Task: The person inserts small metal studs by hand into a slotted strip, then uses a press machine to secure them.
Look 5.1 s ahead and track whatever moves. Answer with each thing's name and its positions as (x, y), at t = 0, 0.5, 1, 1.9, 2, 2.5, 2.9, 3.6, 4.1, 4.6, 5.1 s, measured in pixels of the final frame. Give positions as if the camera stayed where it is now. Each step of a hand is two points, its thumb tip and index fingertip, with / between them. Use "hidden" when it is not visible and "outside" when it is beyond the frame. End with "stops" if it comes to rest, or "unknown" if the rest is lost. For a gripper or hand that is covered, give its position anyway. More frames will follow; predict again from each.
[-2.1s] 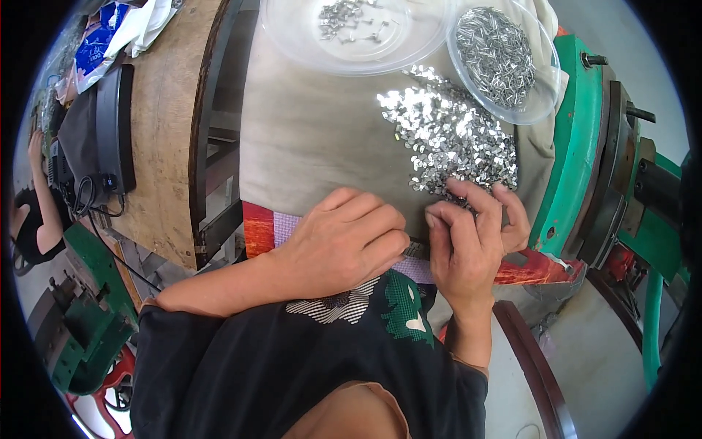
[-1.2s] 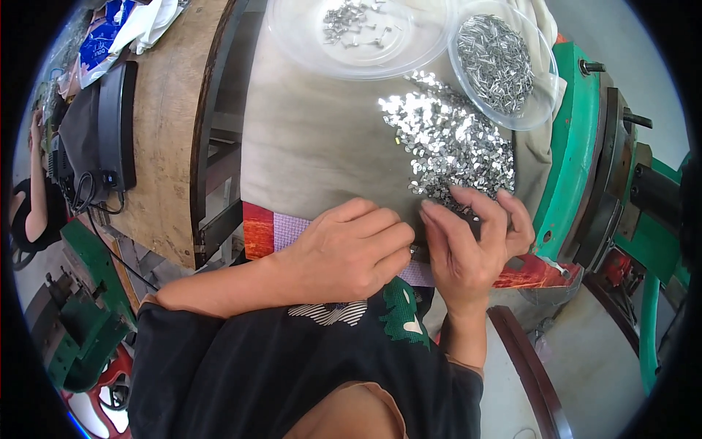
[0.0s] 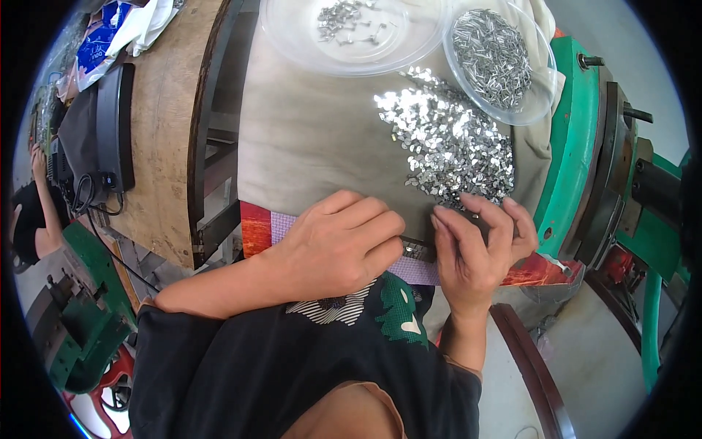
dark slotted metal strip: (409, 249) (388, 243) (388, 243) (388, 243) (388, 243) (416, 250) (417, 251) (426, 252) (417, 251) (401, 251) (407, 251)
left hand: (380, 257)/(386, 247) (351, 190)/(363, 177) (368, 203)/(379, 187) (367, 227)/(374, 219) (379, 242)/(383, 232) (390, 258)/(398, 245) (390, 257)/(397, 245) (400, 264)/(408, 249) (401, 261)/(404, 241) (379, 263)/(383, 242) (389, 263)/(388, 250)
right hand: (441, 221)/(440, 214) (412, 203)/(410, 195) (439, 233)/(444, 231) (425, 200)/(425, 191) (424, 205)/(422, 197) (428, 219)/(428, 211) (434, 221)/(432, 214) (444, 257)/(450, 255) (442, 247)/(446, 243) (415, 216)/(416, 206) (426, 210)/(428, 205)

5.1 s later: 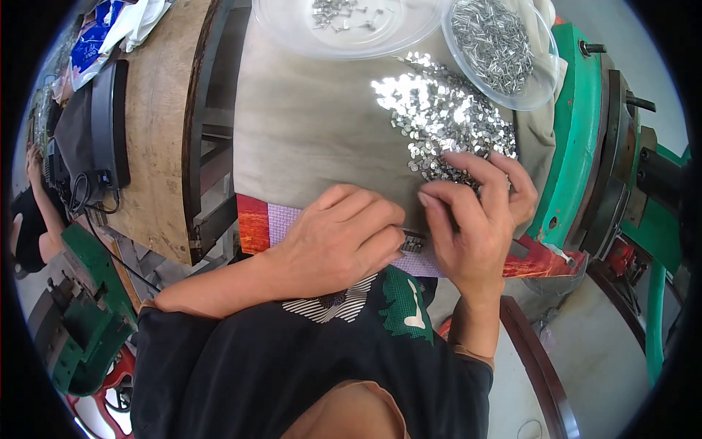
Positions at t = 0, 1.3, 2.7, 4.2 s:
dark slotted metal strip: (409, 241) (403, 239) (400, 237) (398, 206)
left hand: (390, 255)/(389, 241) (387, 254)/(389, 235) (378, 254)/(380, 233) (346, 201)/(356, 194)
right hand: (428, 199)/(429, 194) (421, 250)/(426, 245) (427, 255)/(434, 249) (432, 227)/(446, 212)

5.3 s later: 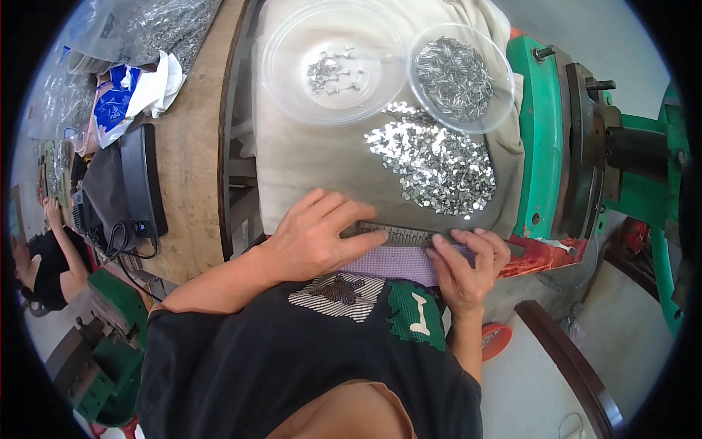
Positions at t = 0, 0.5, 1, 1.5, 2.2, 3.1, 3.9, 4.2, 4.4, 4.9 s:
bunch of small metal pins: hidden hidden hidden hidden hidden hidden hidden hidden (450, 84) (433, 79)
left hand: (358, 247)/(381, 235) (352, 245)/(363, 228) (352, 241)/(369, 226) (352, 243)/(359, 220) (349, 242)/(359, 219) (347, 245)/(356, 224) (349, 242)/(361, 215) (351, 240)/(362, 211) (351, 238)/(364, 209) (349, 233)/(360, 206)
right hand: (428, 253)/(435, 240) (429, 255)/(441, 237) (426, 256)/(438, 237) (427, 260)/(438, 245) (426, 255)/(440, 240) (424, 258)/(437, 239) (470, 88)/(472, 77) (456, 77)/(457, 65) (457, 89)/(459, 79) (439, 87)/(441, 71)

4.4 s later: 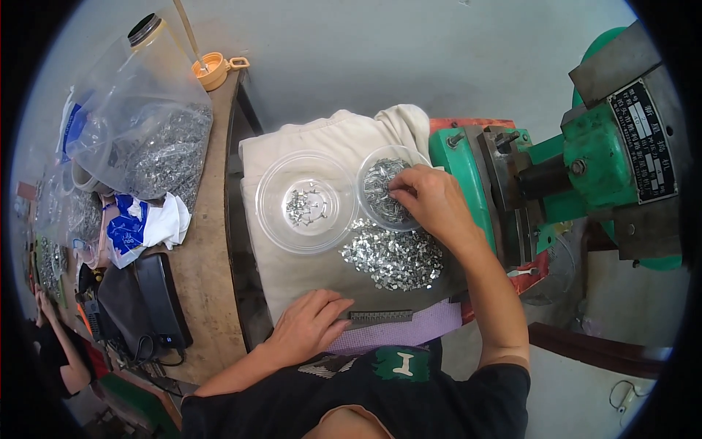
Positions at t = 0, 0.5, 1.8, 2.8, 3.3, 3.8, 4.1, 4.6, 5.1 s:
bunch of small metal pins: (391, 191) (377, 192) (393, 182) (404, 178) (404, 173) (410, 169) (409, 172) (405, 172) (405, 194)
left hand: (345, 326)/(350, 303) (343, 323)/(346, 301) (354, 263)/(357, 253) (397, 183)/(394, 184) (397, 177)/(392, 174) (404, 178)/(403, 173) (403, 179)/(405, 172) (400, 181)/(401, 176) (394, 202)/(393, 187)
right hand: (397, 194)/(397, 185) (383, 197)/(382, 183) (391, 185)/(389, 183) (410, 178)/(399, 178) (412, 179)/(398, 166) (413, 171)/(403, 173) (412, 168)/(405, 172) (409, 168)/(401, 171) (409, 190)/(402, 196)

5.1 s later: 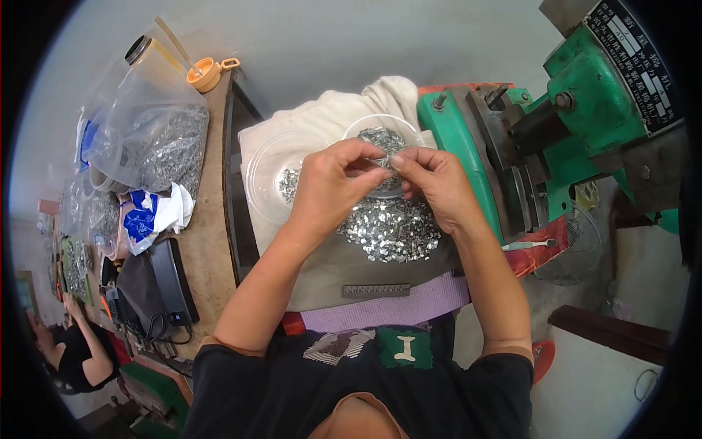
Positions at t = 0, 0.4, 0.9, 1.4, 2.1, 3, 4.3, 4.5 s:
dark slotted metal strip: (375, 291) (375, 291) (375, 291) (375, 291) (367, 294) (357, 296) stops
bunch of small metal pins: (389, 161) (395, 157) (394, 173) (385, 227) hidden (349, 287) stops
left hand: (379, 170)/(377, 156) (380, 170)/(384, 154) (379, 181)/(375, 177) (362, 241)/(351, 235) (347, 308)/(343, 289) (348, 309)/(343, 293) stops
right hand: (391, 156)/(388, 164) (396, 152)/(390, 160) (396, 165)/(391, 172) (386, 226)/(384, 225) (368, 275)/(368, 268) (353, 290)/(358, 282) stops

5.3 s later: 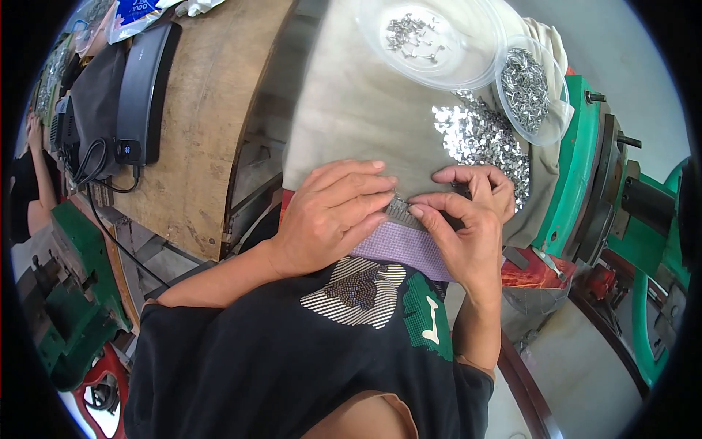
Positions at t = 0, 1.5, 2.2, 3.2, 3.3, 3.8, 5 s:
dark slotted metal strip: (401, 212) (412, 215) (412, 216) (419, 219) (418, 219) (422, 221) (413, 225)
bunch of small metal pins: (408, 204) (430, 213) (433, 217) (449, 224) (446, 222) (458, 228) hidden
left hand: (373, 220)/(385, 200) (371, 221)/(383, 201) (372, 220)/(382, 200) (371, 219)/(383, 198) (370, 219)/(382, 199) (373, 219)/(382, 201) (380, 232)/(374, 216)
right hand: (414, 215)/(420, 204) (431, 222)/(440, 213) (439, 227)/(447, 215) (451, 232)/(460, 224) (451, 231)/(460, 223) (461, 236)/(468, 225) (419, 208)/(416, 200)

